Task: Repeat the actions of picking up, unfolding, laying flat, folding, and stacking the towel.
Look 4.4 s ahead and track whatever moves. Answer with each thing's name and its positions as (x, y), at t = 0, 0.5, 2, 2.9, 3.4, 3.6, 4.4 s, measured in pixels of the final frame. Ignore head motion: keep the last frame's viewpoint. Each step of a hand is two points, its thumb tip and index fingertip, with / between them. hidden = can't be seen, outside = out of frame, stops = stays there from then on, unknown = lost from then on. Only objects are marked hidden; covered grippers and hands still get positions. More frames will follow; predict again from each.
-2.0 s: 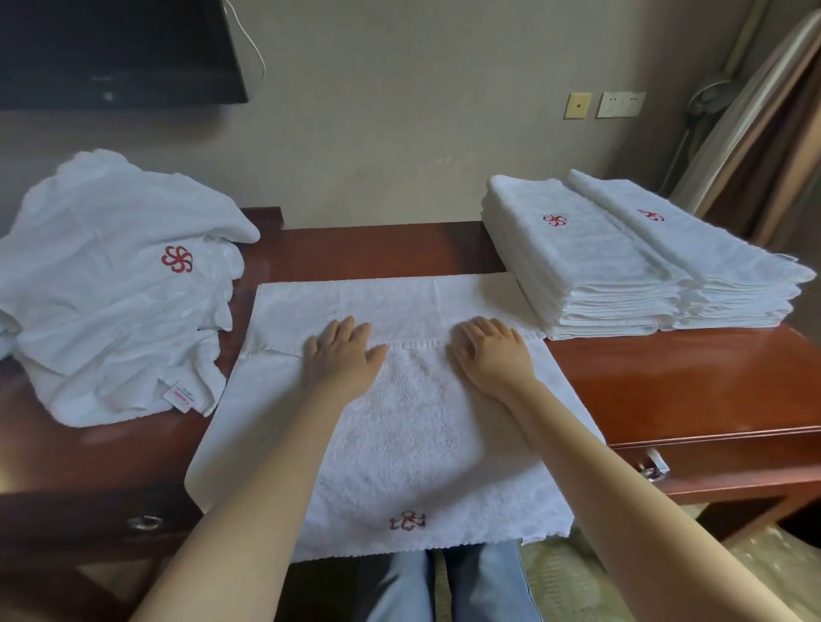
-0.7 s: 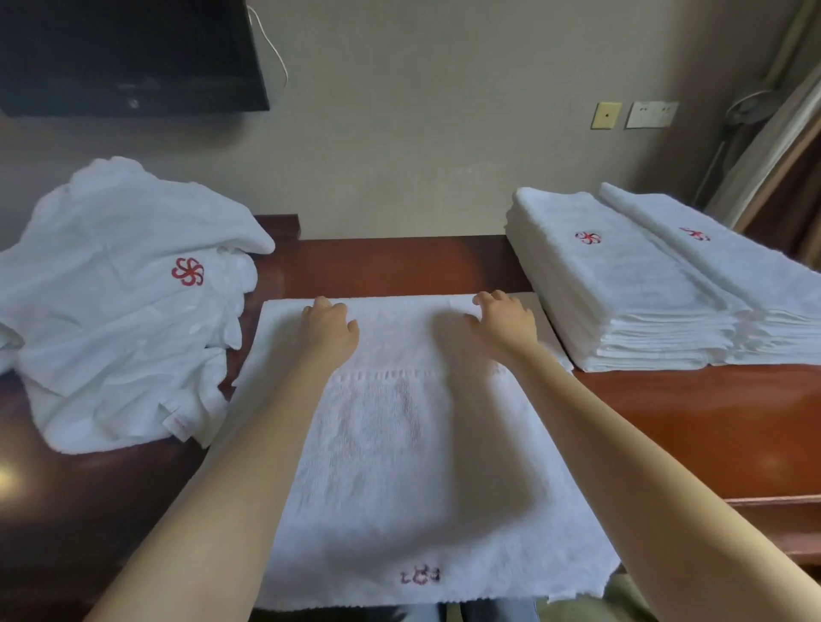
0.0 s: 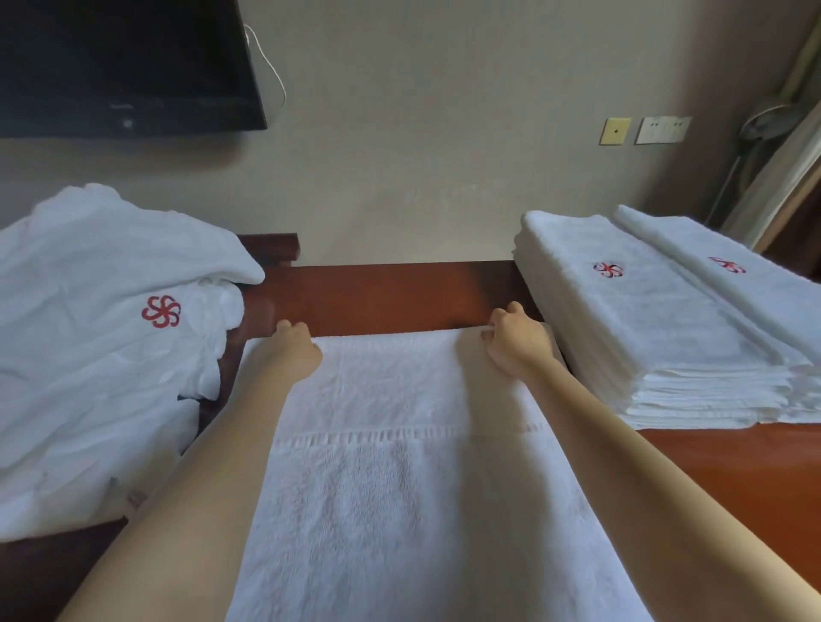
white towel with red flower logo: (413, 468) (406, 392) (410, 477) (416, 469) (403, 473) stops
left hand: (303, 340)/(299, 335) (294, 249)/(291, 254) (273, 445)/(272, 436) (388, 413)/(389, 383) (363, 404)/(369, 386) (337, 423)/(316, 396) (398, 469)/(393, 478)
right hand: (492, 326)/(499, 331) (491, 237)/(498, 241) (527, 415)/(530, 411) (465, 431)/(462, 400) (444, 421)/(432, 394) (411, 437)/(401, 407) (452, 467)/(451, 447)

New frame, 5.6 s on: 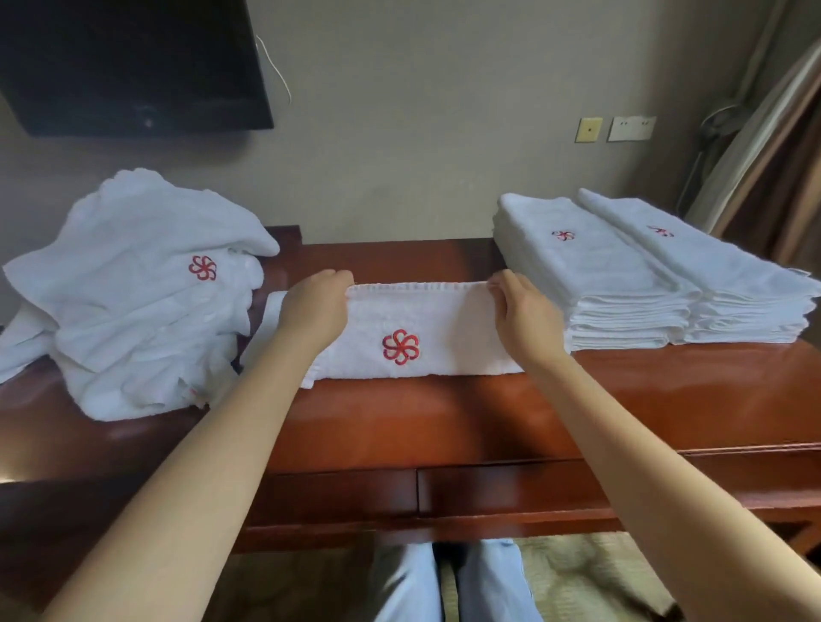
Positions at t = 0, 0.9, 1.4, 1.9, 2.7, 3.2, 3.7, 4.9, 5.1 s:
white towel with red flower logo: (404, 333) (402, 329) (396, 326) (409, 324) (396, 316) (415, 315) (398, 313) stops
left hand: (329, 293)/(341, 293) (384, 295)/(386, 287) (359, 283)/(367, 287) (414, 297)/(415, 291) (367, 280)/(370, 280) (320, 330)/(323, 308) (272, 303)/(269, 285) (314, 302)/(301, 279) (277, 318)/(257, 292)
right hand: (502, 288)/(494, 285) (462, 277)/(464, 281) (456, 275)/(463, 278) (480, 268)/(470, 262) (424, 285)/(412, 277) (372, 306)/(360, 306) (372, 305)/(359, 302) (373, 304)/(374, 285) (356, 317)/(359, 306)

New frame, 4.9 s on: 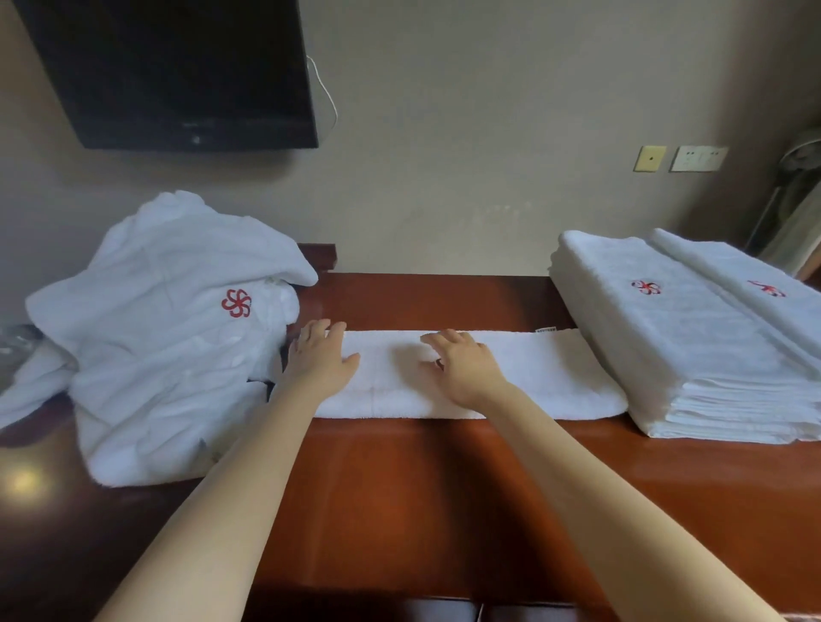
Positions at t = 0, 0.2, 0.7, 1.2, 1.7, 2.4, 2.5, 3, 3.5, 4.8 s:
white towel with red flower logo: (449, 375) (449, 375) (456, 372) (471, 378) (474, 377) (457, 377) (457, 377) (474, 394) (634, 269) (739, 314)
left hand: (353, 348)/(340, 319) (311, 363)/(291, 331) (325, 371)/(332, 353) (408, 351)/(408, 339) (412, 383)/(390, 354) (391, 377)/(378, 345) (371, 356)/(370, 325) (370, 298)/(390, 273) (554, 149)/(560, 132) (698, 274)/(728, 274)
right hand: (422, 358)/(422, 333) (401, 371)/(403, 355) (401, 372)/(402, 356) (511, 336)/(508, 329) (550, 370)/(545, 358) (537, 389)/(522, 355) (540, 386)/(522, 352) (553, 337)/(527, 302) (718, 239)/(692, 187) (712, 357)/(731, 329)

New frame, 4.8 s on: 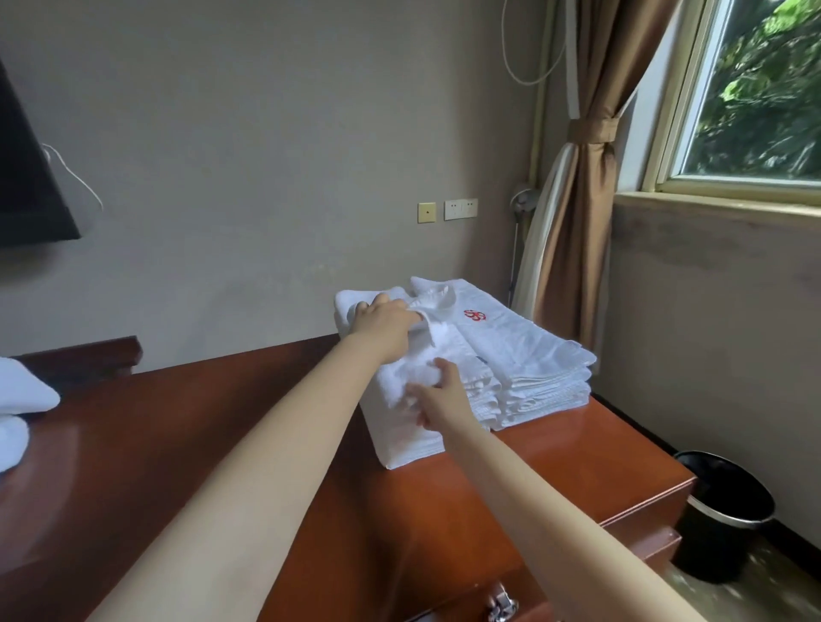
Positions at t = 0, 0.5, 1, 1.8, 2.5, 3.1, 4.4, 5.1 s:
white towel with red flower logo: (417, 353) (435, 367) (413, 319) (401, 338) stops
left hand: (392, 325)/(420, 318) (404, 364)/(415, 345) (369, 268)/(402, 254) (363, 304)/(356, 302) (358, 311)/(355, 304) (369, 306)/(368, 312) (257, 367)/(270, 364) outside
right hand: (412, 390)/(431, 360) (475, 377)/(478, 359) (408, 307)/(454, 253) (407, 289)/(409, 286) (392, 299)/(392, 305) (403, 300)/(405, 291) (334, 373)/(338, 386) (10, 471)/(26, 464)

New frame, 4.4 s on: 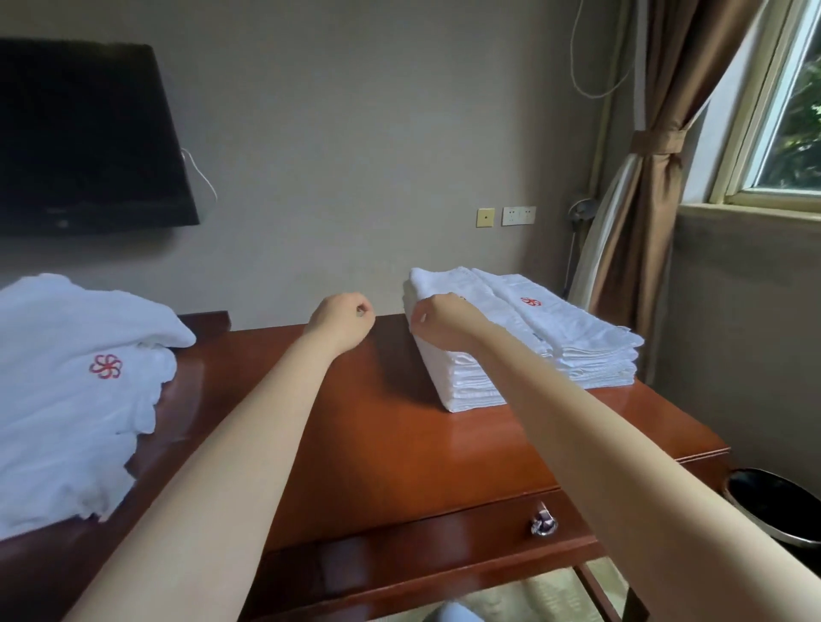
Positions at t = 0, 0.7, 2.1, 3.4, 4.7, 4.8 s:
white towel with red flower logo: (71, 353) (71, 353) (240, 406) (322, 453) (323, 434) (320, 431)
left hand: (363, 308)/(370, 310) (126, 392)/(120, 404) (208, 323)/(201, 333) (318, 460)/(291, 412) (259, 380)/(247, 379) (277, 389)/(267, 385)
right hand: (420, 319)/(421, 330) (208, 356)/(212, 357) (251, 346)/(256, 343) (355, 435)/(364, 436) (335, 368)/(342, 360) (326, 392)/(333, 379)

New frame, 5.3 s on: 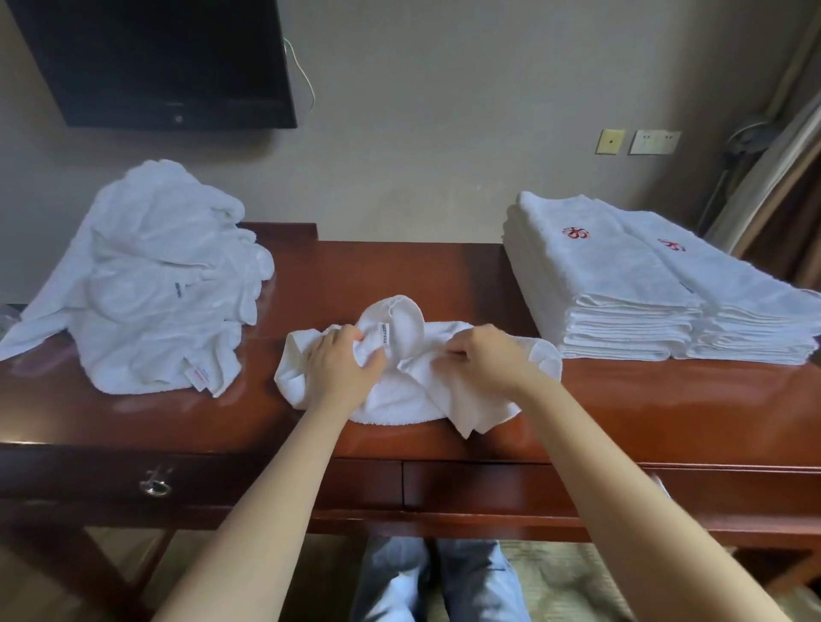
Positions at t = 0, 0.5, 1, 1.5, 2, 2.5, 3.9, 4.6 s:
white towel with red flower logo: (417, 369) (415, 360) (415, 356) (414, 362) (414, 363) (402, 313) (415, 302) (410, 328)
left hand: (378, 341)/(361, 345) (373, 345)/(358, 349) (339, 280)/(336, 286) (391, 326)/(382, 321) (392, 314)/(384, 325) (395, 277)/(376, 274) (368, 344)/(358, 338) (375, 348)/(364, 334)
right hand: (453, 361)/(467, 371) (454, 266)/(455, 253) (435, 337)/(439, 319) (455, 322)/(460, 287) (451, 318)/(462, 309) (438, 281)/(446, 268) (479, 353)/(459, 345) (465, 355)/(472, 332)

